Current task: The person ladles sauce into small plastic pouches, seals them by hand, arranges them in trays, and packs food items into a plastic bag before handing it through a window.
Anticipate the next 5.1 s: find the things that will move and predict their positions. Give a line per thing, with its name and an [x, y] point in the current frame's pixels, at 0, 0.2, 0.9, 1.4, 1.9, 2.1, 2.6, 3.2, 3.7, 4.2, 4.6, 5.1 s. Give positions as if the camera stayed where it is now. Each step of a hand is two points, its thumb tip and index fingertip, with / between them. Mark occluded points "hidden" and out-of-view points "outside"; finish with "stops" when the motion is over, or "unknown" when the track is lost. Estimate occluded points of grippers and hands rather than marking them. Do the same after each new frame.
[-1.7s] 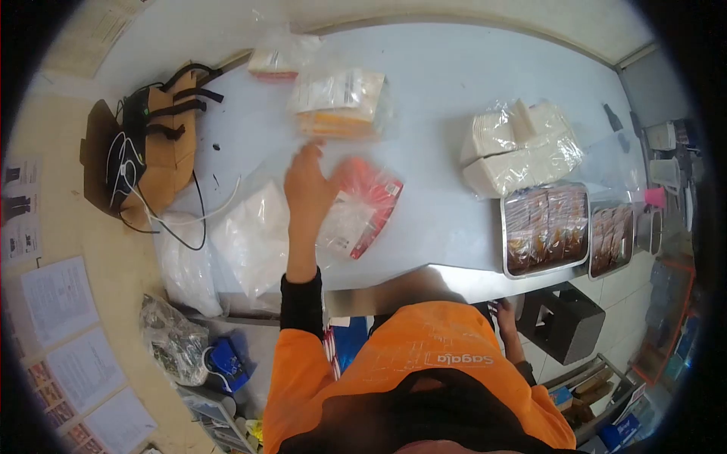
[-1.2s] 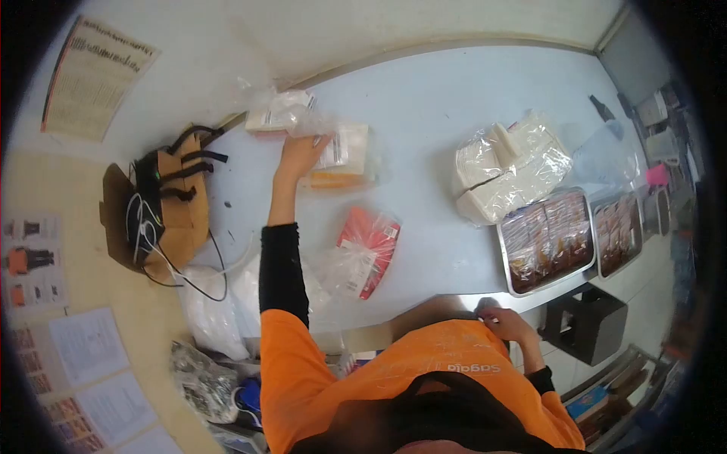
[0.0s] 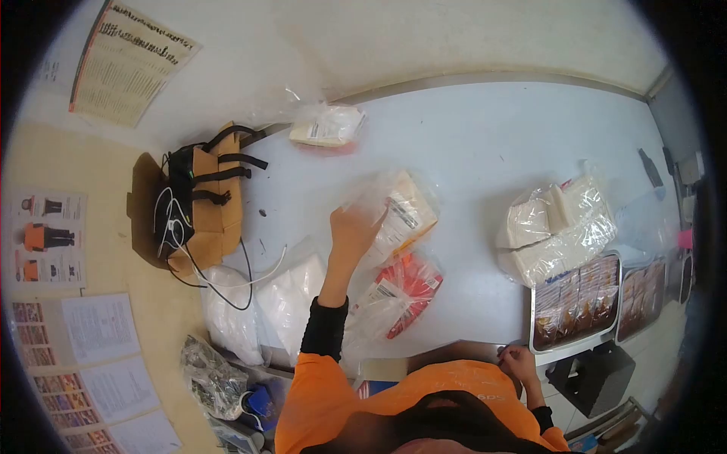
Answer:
yellow and white food boxes in clear plastic bag: [396, 215] [394, 212] [381, 216] stops
white and red food box in clear plastic bag: [327, 128] [327, 128] [327, 128] [329, 128] [333, 158] [334, 160] [327, 160] [333, 383] [425, 406] [447, 382] [459, 373] [601, 44]
left hand: [386, 205]/[376, 199] [384, 199]/[371, 192] [341, 184]/[344, 183] [318, 114]/[311, 120] [323, 149]/[317, 148] [323, 150]/[316, 148] [308, 147]/[306, 144] [296, 415]/[254, 387] outside/[345, 444] [414, 431]/[383, 389] [426, 429]/[386, 388] [432, 398]/[432, 341]
right hand: [505, 354]/[504, 355] [505, 354]/[503, 354] [505, 353]/[501, 359] [509, 332]/[508, 333] [506, 330]/[505, 330] [506, 330]/[505, 330] [503, 335]/[501, 334] [354, 385]/[349, 322] [468, 389]/[440, 366] [500, 428]/[492, 375] [505, 418]/[514, 353] unknown

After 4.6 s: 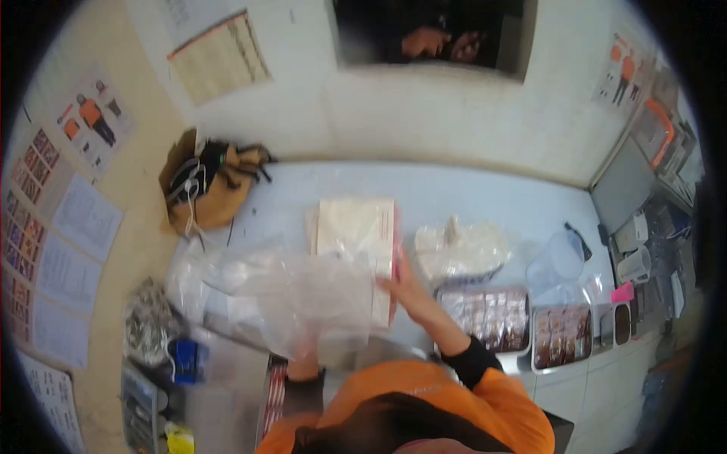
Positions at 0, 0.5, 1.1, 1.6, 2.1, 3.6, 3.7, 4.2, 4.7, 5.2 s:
white and red food box in clear plastic bag: [356, 260] [424, 107] [405, 163] [402, 171] [376, 177] [356, 213] [358, 213] [408, 130] [437, 71] [432, 53]
left hand: [327, 314]/[308, 280] [336, 264]/[344, 245] [532, 60]/[546, 90] [533, 61]/[549, 89] [333, 219]/[349, 214] [317, 249]/[326, 235] [323, 252]/[331, 238] [359, 145]/[362, 132] [352, 235]/[361, 229] [353, 258]/[365, 253]
right hand: [380, 271]/[387, 240] [447, 105]/[432, 103] [425, 144]/[410, 148] [420, 155]/[406, 163] [395, 181]/[398, 169] [394, 242]/[420, 210] [400, 239]/[424, 206] [430, 130]/[423, 129] [438, 66]/[432, 72] [429, 72]/[427, 70]

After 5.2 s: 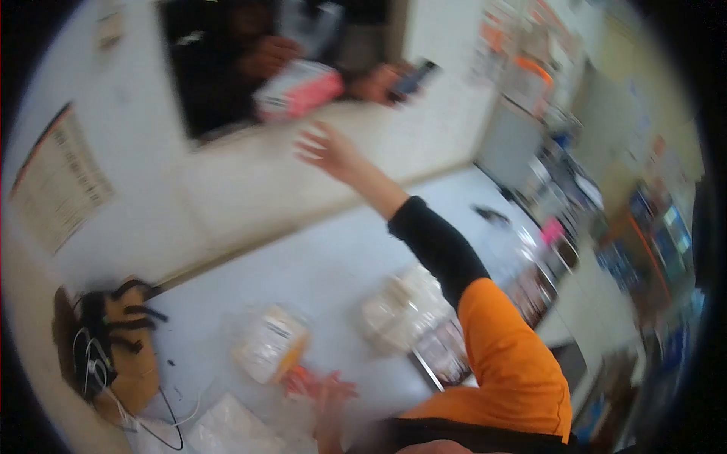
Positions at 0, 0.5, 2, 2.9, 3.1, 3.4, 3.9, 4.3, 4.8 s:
small clear zip pouch: hidden hidden [580, 242] [601, 246] [604, 252] [603, 259] [601, 267] [598, 272] [588, 277]
left hand: [337, 390]/[340, 374] [513, 366]/[510, 354] [581, 247]/[581, 245] [601, 246]/[603, 248] [602, 251]/[604, 250] [604, 257]/[605, 254] [607, 264]/[602, 259] [602, 268]/[592, 270] [593, 277]/[585, 274]
right hand: [319, 125]/[308, 122] [546, 349]/[545, 361] [584, 244]/[580, 240] [603, 247]/[602, 247] [601, 248]/[601, 250] [597, 257]/[596, 258] [603, 274]/[601, 273] [581, 240]/[575, 242] [579, 243]/[576, 248]

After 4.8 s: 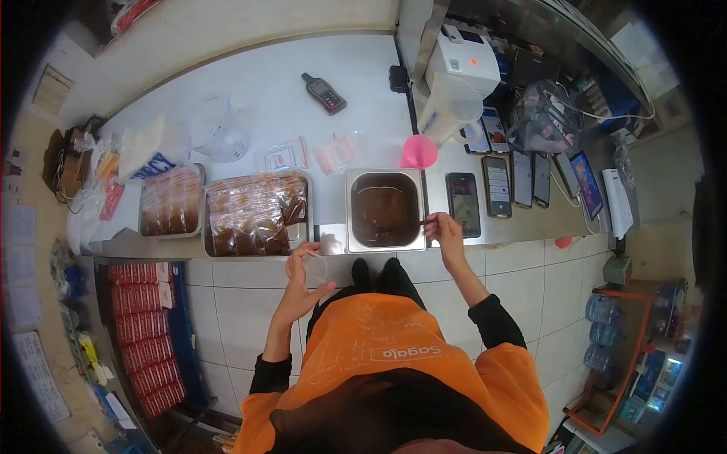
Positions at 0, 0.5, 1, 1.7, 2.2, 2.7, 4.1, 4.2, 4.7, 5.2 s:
black sauce ladle: [413, 224] [423, 207] [441, 171] [422, 212] [427, 202] [421, 234] stops
small clear zip pouch: [315, 269] [333, 228] [376, 191] [373, 191] [360, 197] [345, 229] hidden hidden hidden hidden
small clear zip pouch: hidden hidden hidden hidden hidden hidden [338, 147] [337, 146] [347, 192] [364, 218]
left hand: [335, 284]/[317, 256] [354, 236]/[329, 205] [397, 198]/[365, 166] [396, 195]/[364, 168] [382, 203]/[351, 181] [339, 227]/[338, 225] [337, 147]/[332, 144] [335, 144]/[332, 141] [352, 186]/[343, 190] [365, 211]/[358, 220]
right hand: [441, 214]/[428, 219] [473, 208]/[460, 209] [522, 187]/[503, 182] [485, 256]/[469, 244] [472, 211]/[464, 207] [365, 224]/[366, 225] [349, 274]/[356, 264] [360, 242]/[365, 234] [360, 191]/[363, 189] [370, 216]/[377, 218]

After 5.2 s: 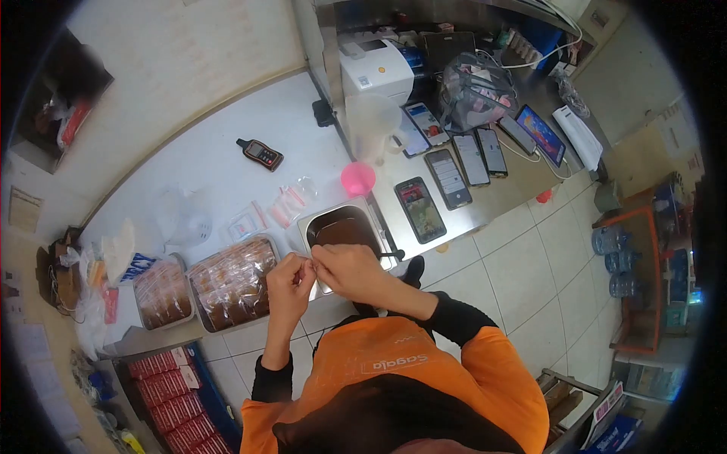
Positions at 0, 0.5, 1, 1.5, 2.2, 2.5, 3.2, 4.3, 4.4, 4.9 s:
black sauce ladle: [386, 255] [386, 255] [386, 255] [386, 255] [369, 252] [370, 257] [368, 197] [367, 221] [371, 210] [373, 257]
small clear zip pouch: [310, 267] [312, 281] [330, 304] [299, 329] [302, 327] [301, 312] [309, 241] [317, 243] [317, 242] [331, 271]
left hand: [309, 260]/[307, 270] [300, 280]/[295, 280] [329, 309]/[329, 297] [311, 325]/[308, 318] [307, 324]/[298, 313] [316, 319]/[300, 302] [326, 241]/[293, 228] [337, 239]/[307, 228] [335, 240]/[306, 231] [353, 272]/[325, 259]
right hand: [313, 264]/[322, 263] [323, 268]/[331, 269] [343, 331]/[323, 330] [399, 268]/[399, 258] [398, 232]/[386, 244] [411, 233]/[399, 243] [440, 177]/[420, 185] [440, 220]/[417, 224] [443, 204]/[421, 209] [350, 280]/[354, 261]

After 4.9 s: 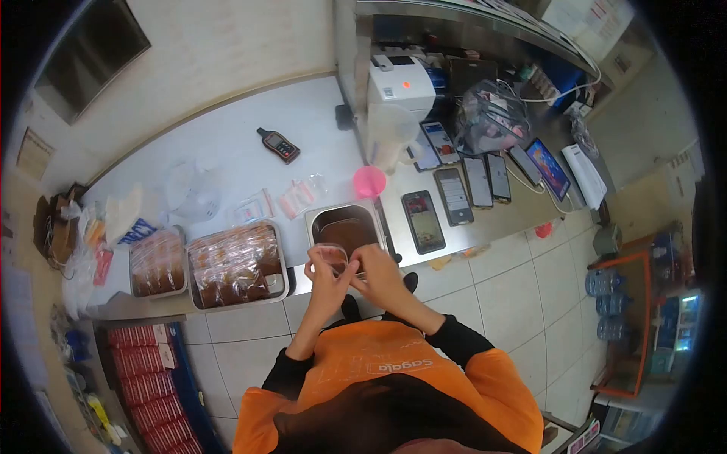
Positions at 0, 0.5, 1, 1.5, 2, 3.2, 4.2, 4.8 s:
small clear zip pouch: [333, 260] [307, 298] [261, 267] [258, 243] hidden hidden hidden hidden
small clear zip pouch: hidden hidden hidden hidden [294, 194] [312, 270] [315, 282] [330, 312]
left hand: [354, 264]/[329, 248] [305, 297]/[304, 300] [252, 272]/[251, 271] [244, 240]/[241, 234] [294, 196]/[288, 193] [312, 270]/[308, 277] [304, 282]/[303, 279] [345, 320]/[343, 292]
right hand: [350, 272]/[356, 254] [318, 296]/[316, 290] [271, 264]/[276, 260] [279, 239]/[283, 237] [302, 303]/[306, 297] [322, 272]/[325, 269] [318, 267]/[326, 268] [338, 324]/[330, 317]

